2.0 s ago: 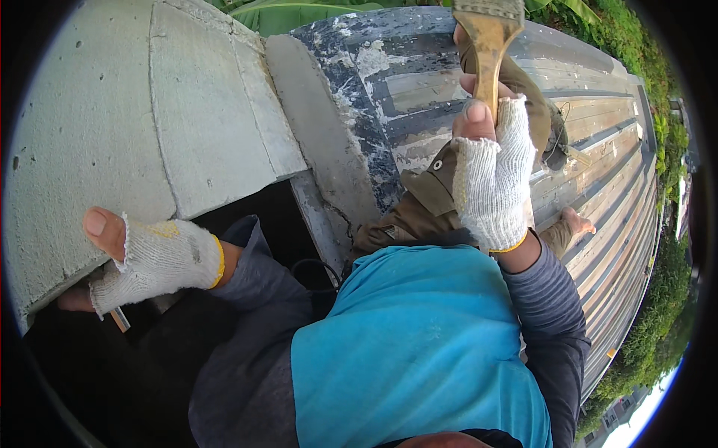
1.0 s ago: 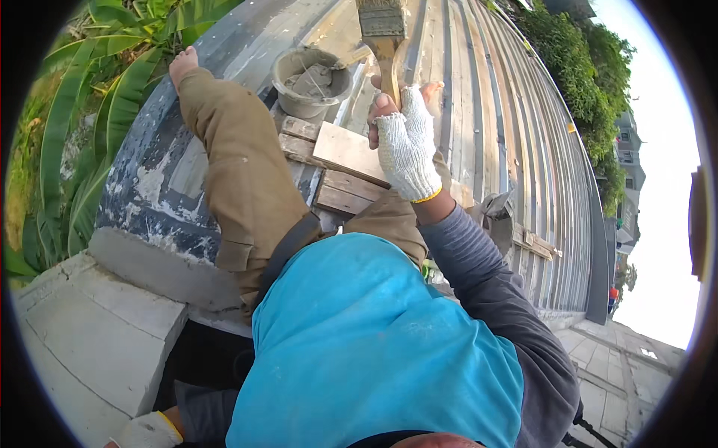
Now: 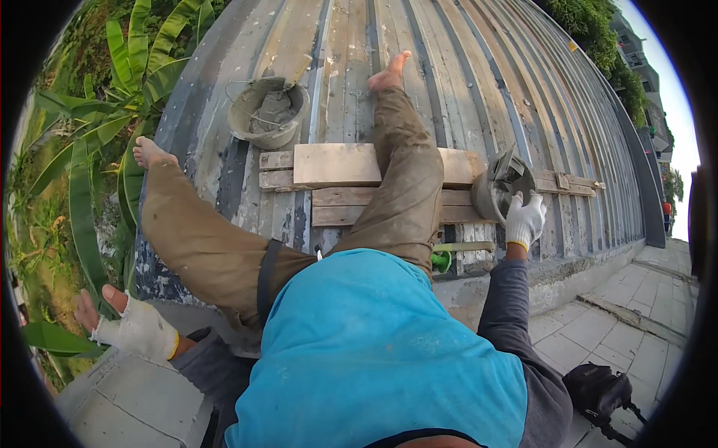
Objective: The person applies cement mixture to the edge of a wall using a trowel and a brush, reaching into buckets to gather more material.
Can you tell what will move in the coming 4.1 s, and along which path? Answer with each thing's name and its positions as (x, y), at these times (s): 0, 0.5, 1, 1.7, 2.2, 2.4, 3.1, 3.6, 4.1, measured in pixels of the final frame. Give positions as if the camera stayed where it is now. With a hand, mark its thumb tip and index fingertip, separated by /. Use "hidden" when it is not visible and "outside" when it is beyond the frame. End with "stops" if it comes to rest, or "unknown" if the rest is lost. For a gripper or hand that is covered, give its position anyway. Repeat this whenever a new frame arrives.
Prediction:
wooden-handled paintbrush: (510, 195) (512, 217) stops
grey bucket of cement mix: (269, 112) (274, 110) (274, 108) (229, 172) (219, 189) (221, 194) (222, 195) (222, 195) (228, 182)
wooden-handled trowel: (288, 83) (288, 83) (288, 83) (273, 166) (275, 177) (281, 171) (270, 172) (270, 179) (299, 183)
left hand: (103, 283)/(84, 290) (248, 92)/(241, 95) (235, 76)/(252, 78) (199, 148)/(209, 168) (200, 175)/(210, 199) (206, 179)/(214, 199) (206, 169)/(209, 186) (205, 170)/(209, 186) (213, 151)/(209, 165)
right hand: (521, 191)/(532, 192) (356, 172)/(360, 157) (439, 216)/(444, 207) (293, 156)/(306, 142) (286, 186)/(292, 164) (297, 177)/(298, 155) (264, 152)/(263, 150) (278, 158)/(272, 153) (333, 185)/(330, 173)

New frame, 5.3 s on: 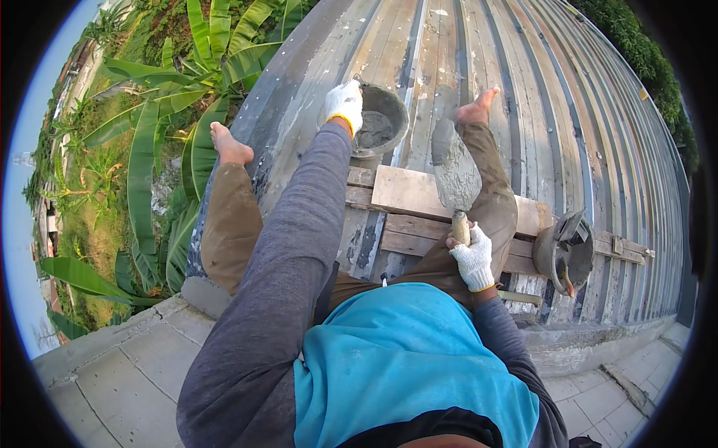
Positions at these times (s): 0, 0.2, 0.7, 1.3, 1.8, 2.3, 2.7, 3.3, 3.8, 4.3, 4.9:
wooden-handled trowel: (458, 190) (462, 194) (462, 194) (460, 194) (437, 163) (199, 236) (210, 280) (212, 282) (225, 292) (201, 272) (211, 282)
left hand: (354, 82)/(359, 88) (371, 88)/(375, 92) (354, 90)/(354, 96) (336, 116)/(321, 115) (382, 185)/(375, 168) (229, 240)/(224, 227) (208, 273)/(211, 266) (208, 277)/(220, 273) (223, 289)/(235, 283) (197, 265)/(206, 257) (211, 274)/(221, 267)
right hand: (448, 237)/(456, 220) (451, 239)/(459, 223) (450, 238)/(458, 222) (451, 238)/(456, 231) (431, 217)/(436, 201) (262, 263)/(234, 230) (344, 215)/(329, 183) (373, 223)/(368, 193) (385, 222)/(379, 197) (386, 222)/(377, 199) (391, 220)/(387, 198)

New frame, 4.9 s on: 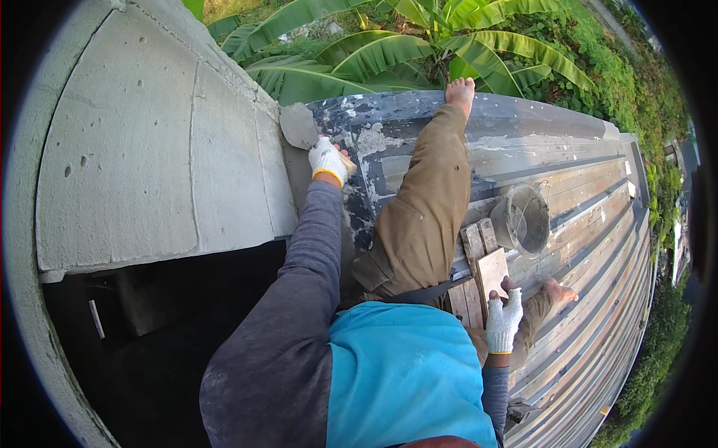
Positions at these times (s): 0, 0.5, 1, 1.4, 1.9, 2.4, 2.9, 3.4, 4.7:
wooden-handled trowel: (309, 137) (316, 133) (315, 98) (311, 103) (332, 118) (328, 131) (317, 149) (312, 144) (309, 142)
left hand: (319, 133)/(331, 140) (349, 140)/(338, 140) (344, 123)/(339, 110) (338, 122)/(335, 111) (359, 127)/(347, 125) (339, 126)/(344, 128) (328, 148)/(334, 153) (321, 144)/(332, 149) (323, 140)/(336, 146)

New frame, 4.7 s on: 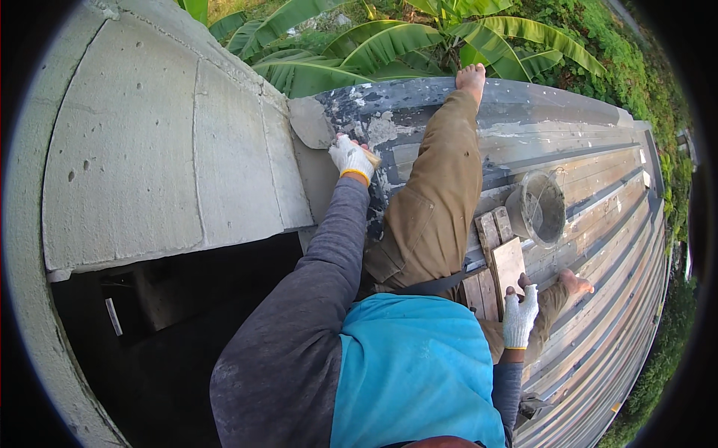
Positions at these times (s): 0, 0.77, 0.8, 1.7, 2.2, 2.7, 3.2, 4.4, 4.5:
wooden-handled trowel: (321, 133) (326, 145) (324, 140) (328, 203) (531, 178) (571, 254) (552, 226) (556, 236) (562, 231)
left hand: (335, 131)/(348, 137) (335, 148)/(339, 151) (333, 144)/(337, 147) (338, 202)/(343, 208) (538, 244)/(534, 219) (529, 236)/(518, 207) (515, 252)/(527, 230) (538, 243)/(534, 233) (551, 243)/(540, 241)
right hand: (511, 288)/(524, 273) (511, 289)/(523, 274) (511, 289)/(523, 274) (513, 293)/(525, 280) (510, 280)/(535, 240) (559, 289)/(569, 286) (556, 236)/(556, 237) (553, 263)/(553, 268) (554, 265)/(558, 263)

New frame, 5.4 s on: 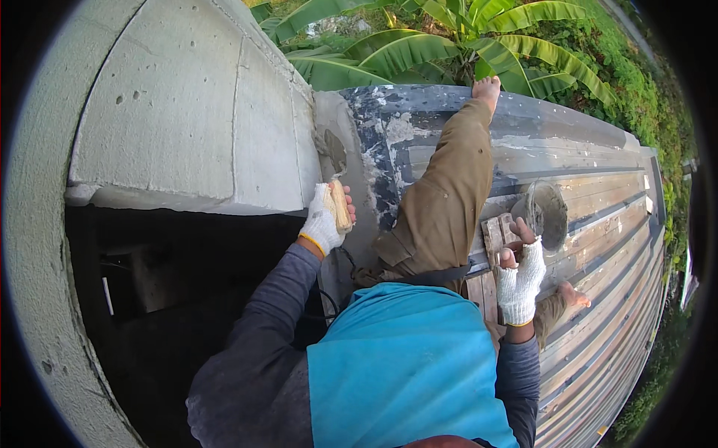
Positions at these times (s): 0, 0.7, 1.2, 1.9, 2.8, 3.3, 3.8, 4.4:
wooden-handled trowel: (334, 175) (350, 168) (357, 165) (355, 150) (341, 159) (335, 137) (341, 161) (343, 152)
left hand: (327, 179)/(345, 184) (373, 181)/(367, 187) (383, 176)/(378, 186) (372, 156)/(371, 164) (360, 171)/(358, 179) (352, 142)/(348, 147) (357, 171)/(355, 176) (362, 163)/(357, 170)
right hand: (503, 244)/(518, 217) (500, 242)/(514, 224) (513, 247)/(525, 230) (512, 246)/(524, 232) (512, 249)/(521, 236) (513, 248)/(521, 236) (514, 254)/(524, 240) (509, 256)/(519, 243)

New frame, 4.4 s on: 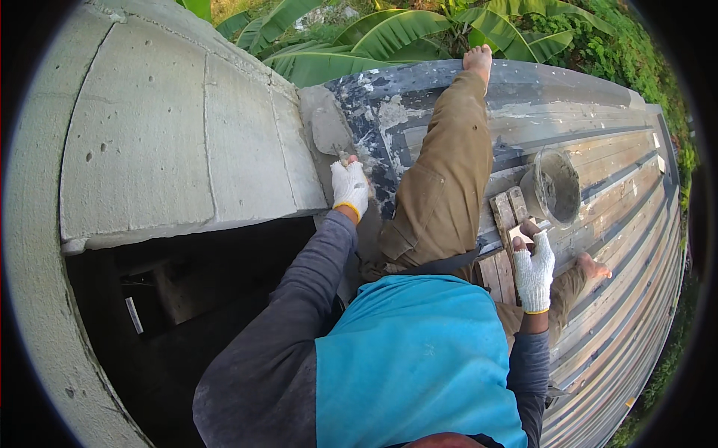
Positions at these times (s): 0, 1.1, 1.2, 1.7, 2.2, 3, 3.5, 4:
wooden-handled trowel: (337, 146) (342, 166) (336, 163) (344, 206) (339, 167) (365, 218) (361, 181) (389, 127)
left hand: (357, 154)/(354, 161) (364, 177)/(361, 182) (359, 169)/(356, 173) (357, 218)/(357, 225) (356, 177)/(357, 186) (364, 230)/(362, 243) (366, 192)/(369, 207) (400, 179)/(408, 155)
right hand: (519, 237)/(529, 221) (526, 243)/(535, 230) (524, 241)/(534, 227) (525, 239)/(535, 227) (520, 236)/(529, 224) (526, 244)/(534, 232) (527, 239)/(535, 224) (452, 229)/(462, 191)

